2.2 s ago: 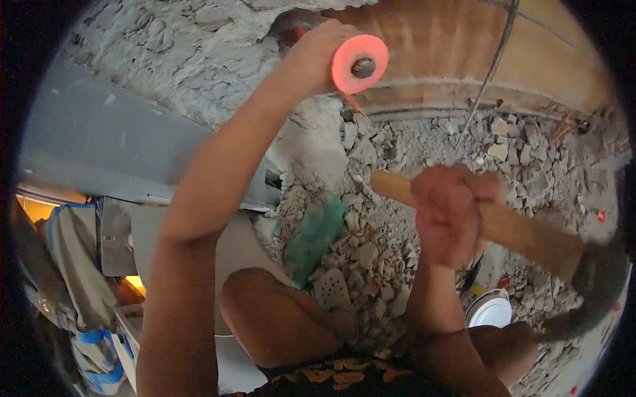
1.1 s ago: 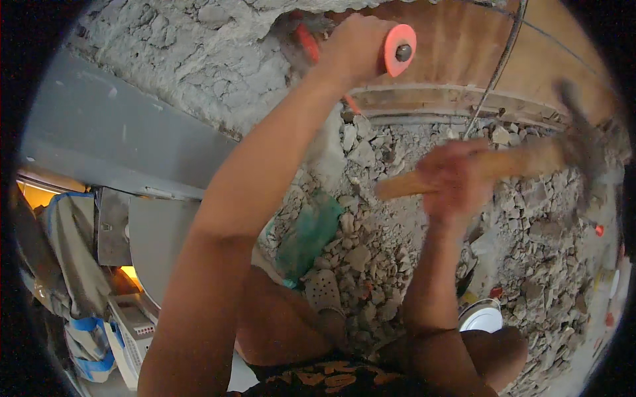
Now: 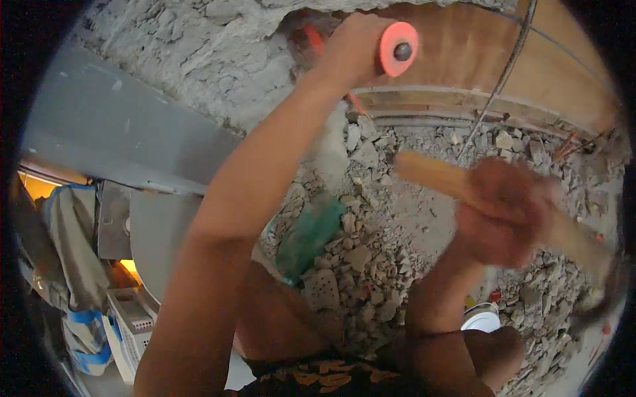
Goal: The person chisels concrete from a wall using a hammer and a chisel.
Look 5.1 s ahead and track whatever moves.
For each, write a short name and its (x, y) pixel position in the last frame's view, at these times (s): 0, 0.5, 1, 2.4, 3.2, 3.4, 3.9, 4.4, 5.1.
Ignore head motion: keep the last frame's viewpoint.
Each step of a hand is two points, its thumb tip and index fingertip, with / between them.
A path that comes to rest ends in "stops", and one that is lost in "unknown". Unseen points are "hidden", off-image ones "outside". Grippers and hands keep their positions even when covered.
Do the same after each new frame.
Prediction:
chisel with orange hand guard: (395, 49) (378, 51) (373, 52) (388, 42) (383, 45) (391, 43) (387, 46) (371, 54) (324, 84)
claw hammer with wooden handle: (537, 218) (519, 211) (503, 172) (413, 131) (501, 176) (546, 235) (527, 218) (470, 145) (482, 166)
left hand: (392, 58)/(394, 40) (387, 61)/(385, 38) (382, 66)/(383, 41) (404, 50)/(398, 38) (399, 51)/(389, 38) (402, 51)/(393, 42) (403, 54)/(395, 40) (386, 65)/(378, 40) (351, 86)/(360, 67)
right hand: (514, 197)/(516, 185) (485, 188)/(477, 182) (448, 170)/(445, 166) (394, 159)/(392, 160) (455, 170)/(454, 165) (566, 234)/(554, 232) (539, 213)/(522, 209) (421, 148)/(425, 150) (449, 153)/(458, 153)

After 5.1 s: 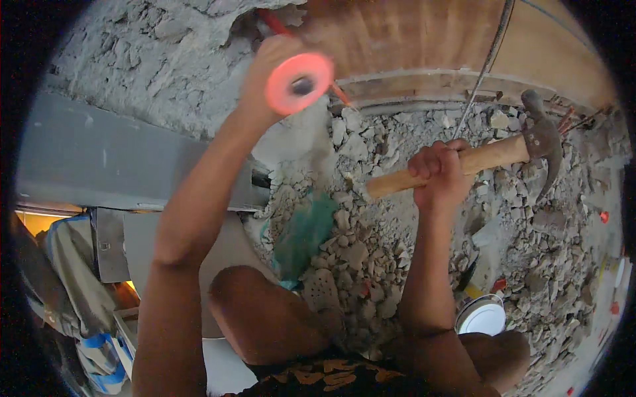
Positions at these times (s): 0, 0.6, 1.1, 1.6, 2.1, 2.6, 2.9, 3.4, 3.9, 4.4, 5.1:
chisel with orange hand guard: (297, 81) (357, 69) (364, 85) (372, 19) (381, 26) (375, 25) (368, 28) (358, 33) (349, 34) (329, 78) (307, 163)
claw hammer with wooden handle: (482, 159) (472, 154) (466, 155) (435, 190) (473, 195) (501, 215) (471, 158) (443, 151) (407, 151) (362, 174) (490, 167)
left hand: (329, 79)/(335, 57) (357, 74)/(360, 60) (357, 87)/(366, 74) (384, 29)/(374, 24) (388, 33)/(377, 29) (392, 34)/(381, 27) (382, 30)/(366, 29) (373, 32)/(360, 30) (364, 53)/(361, 30) (348, 73)/(349, 55) (323, 161)/(337, 144)
right hand: (444, 146)/(454, 145) (434, 145)/(442, 154) (431, 147)/(438, 156) (376, 176)/(385, 171) (417, 173)/(412, 174) (479, 189)/(469, 184) (438, 163)/(430, 155) (410, 156)/(406, 154) (366, 166)/(365, 167) (334, 185)/(333, 189) (446, 159)/(454, 163)

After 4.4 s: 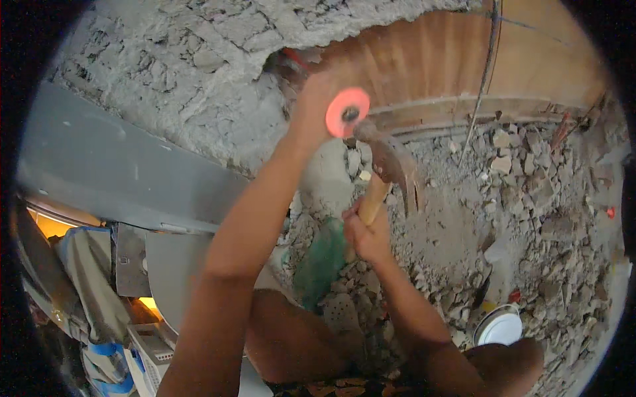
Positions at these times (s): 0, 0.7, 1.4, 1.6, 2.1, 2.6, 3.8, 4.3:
chisel with orange hand guard: (344, 110) (328, 185) (308, 122) (312, 123) (312, 127) (315, 116) (382, 180) (319, 104)
claw hammer with wooden handle: (376, 195) (486, 174) (439, 199) (432, 206) (427, 209) (436, 260) (449, 194) (442, 203)
left hand: (359, 105)/(359, 89) (342, 183)/(354, 167) (324, 119)/(328, 103) (330, 124)/(332, 104) (332, 132)/(333, 108) (331, 113)/(331, 89) (388, 185)/(396, 165) (333, 109)/(327, 87)
right hand: (351, 206)/(351, 209) (448, 173)/(455, 176) (386, 208)/(387, 210) (379, 212)/(380, 216) (373, 217)/(374, 219) (367, 222)/(369, 229) (406, 198)/(409, 201) (393, 209)/(394, 209)

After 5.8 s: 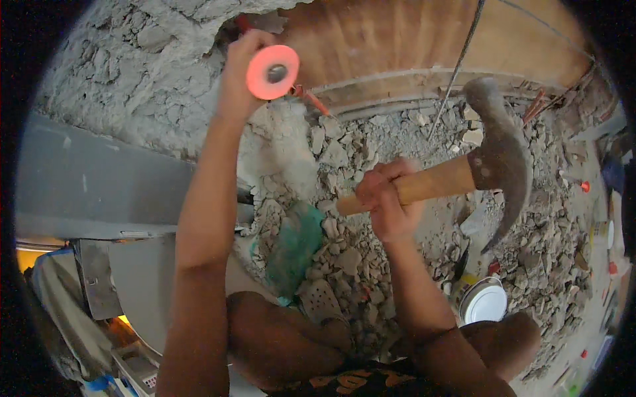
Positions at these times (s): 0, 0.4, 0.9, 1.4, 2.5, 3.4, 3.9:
chisel with orange hand guard: (271, 70) (294, 140) (305, 152) (276, 108) (318, 162) (303, 64) (300, 79)
claw hammer with wooden handle: (442, 180) (437, 193) (433, 186) (408, 205) (436, 237) (360, 162) (442, 187)
left hand: (294, 77)/(284, 57) (308, 139)/(304, 119) (325, 148)/(323, 135) (289, 92)/(290, 79) (331, 157)/(332, 142) (328, 68)/(311, 50) (331, 89)/(325, 69)
right hand: (374, 183)/(378, 183) (378, 192)/(381, 196) (380, 188)/(381, 192) (354, 211)/(360, 215) (385, 202)/(390, 205) (331, 185)/(335, 190) (398, 183)/(401, 184)

